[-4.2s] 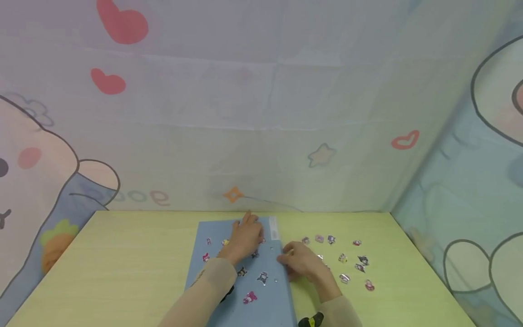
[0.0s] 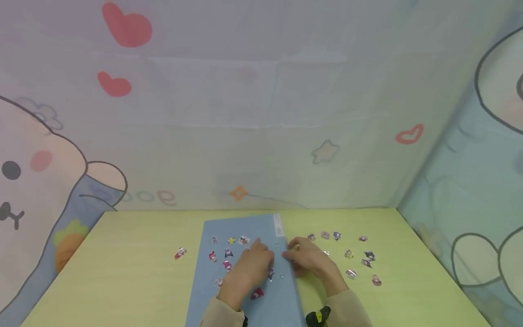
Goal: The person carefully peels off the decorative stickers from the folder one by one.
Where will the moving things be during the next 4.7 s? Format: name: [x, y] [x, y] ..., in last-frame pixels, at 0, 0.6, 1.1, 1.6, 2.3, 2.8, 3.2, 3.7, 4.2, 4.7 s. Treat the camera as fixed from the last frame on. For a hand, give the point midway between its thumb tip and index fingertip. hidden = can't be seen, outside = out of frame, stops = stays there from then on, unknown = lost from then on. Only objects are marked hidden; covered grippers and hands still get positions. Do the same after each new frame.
black cartoon character sticker: [271, 274] [271, 275] [270, 275] [264, 267] [216, 247] [180, 258] [177, 270] stops
left hand: [275, 261] [276, 260] [277, 260] [272, 252] [226, 237] [192, 247] [191, 255] [191, 257] [198, 252] [238, 257]

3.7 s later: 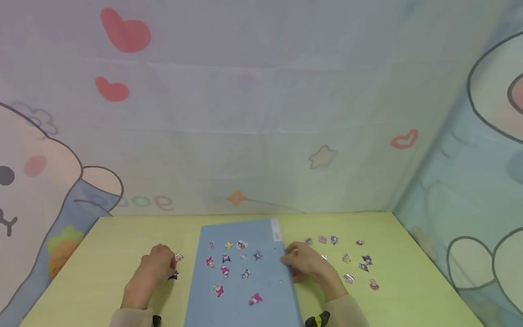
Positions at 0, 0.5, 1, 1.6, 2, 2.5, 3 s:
left hand: [188, 262] [195, 258] [236, 262] [253, 264] stops

